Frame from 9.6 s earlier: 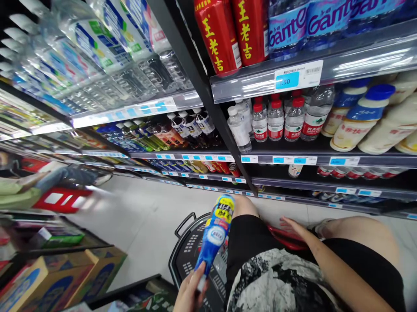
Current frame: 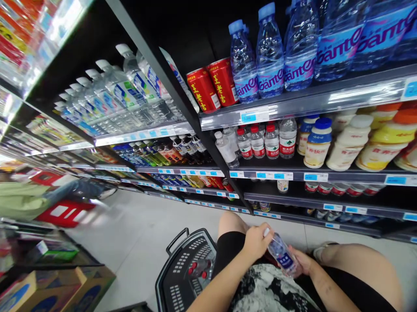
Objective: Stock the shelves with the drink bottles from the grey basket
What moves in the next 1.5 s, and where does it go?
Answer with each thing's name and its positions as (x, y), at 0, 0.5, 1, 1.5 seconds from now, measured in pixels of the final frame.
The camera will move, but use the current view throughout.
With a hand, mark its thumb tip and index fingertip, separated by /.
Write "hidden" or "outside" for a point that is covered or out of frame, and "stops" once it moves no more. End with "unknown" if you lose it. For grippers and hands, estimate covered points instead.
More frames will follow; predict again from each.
clear bottle with dark blue label: (281, 253) (283, 248) (277, 239) (280, 217)
left hand: (271, 231)/(272, 236) (276, 227)/(269, 231) (264, 223)/(263, 231) (254, 208)/(251, 216)
right hand: (283, 245)/(283, 259) (285, 238)/(281, 255) (293, 226)/(284, 233) (302, 227)/(291, 229)

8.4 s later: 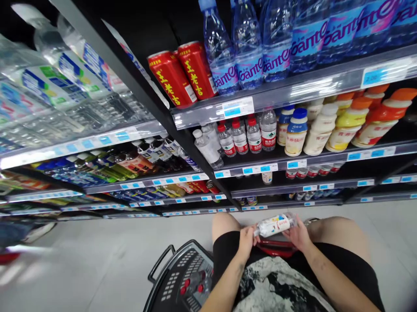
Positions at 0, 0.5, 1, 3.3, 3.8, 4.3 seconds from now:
small bottle with colourful white label: (274, 226) (269, 224) (270, 223) (258, 180) stops
left hand: (255, 226)/(260, 230) (252, 221)/(253, 221) (254, 217)/(256, 222) (255, 172)/(255, 165) (257, 171)/(257, 163) (259, 170)/(259, 165)
right hand: (293, 214)/(284, 217) (282, 212)/(280, 215) (283, 215)/(282, 215) unknown

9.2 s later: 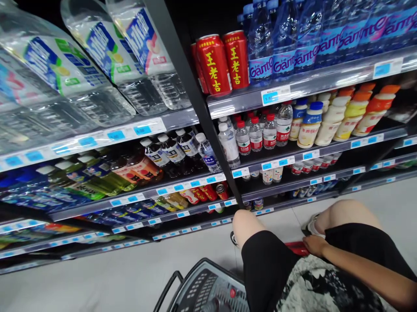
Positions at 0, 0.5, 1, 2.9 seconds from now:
clear bottle with white label: hidden hidden (274, 219) (264, 187)
right hand: (304, 243)/(309, 241) (298, 246)/(301, 246) unknown

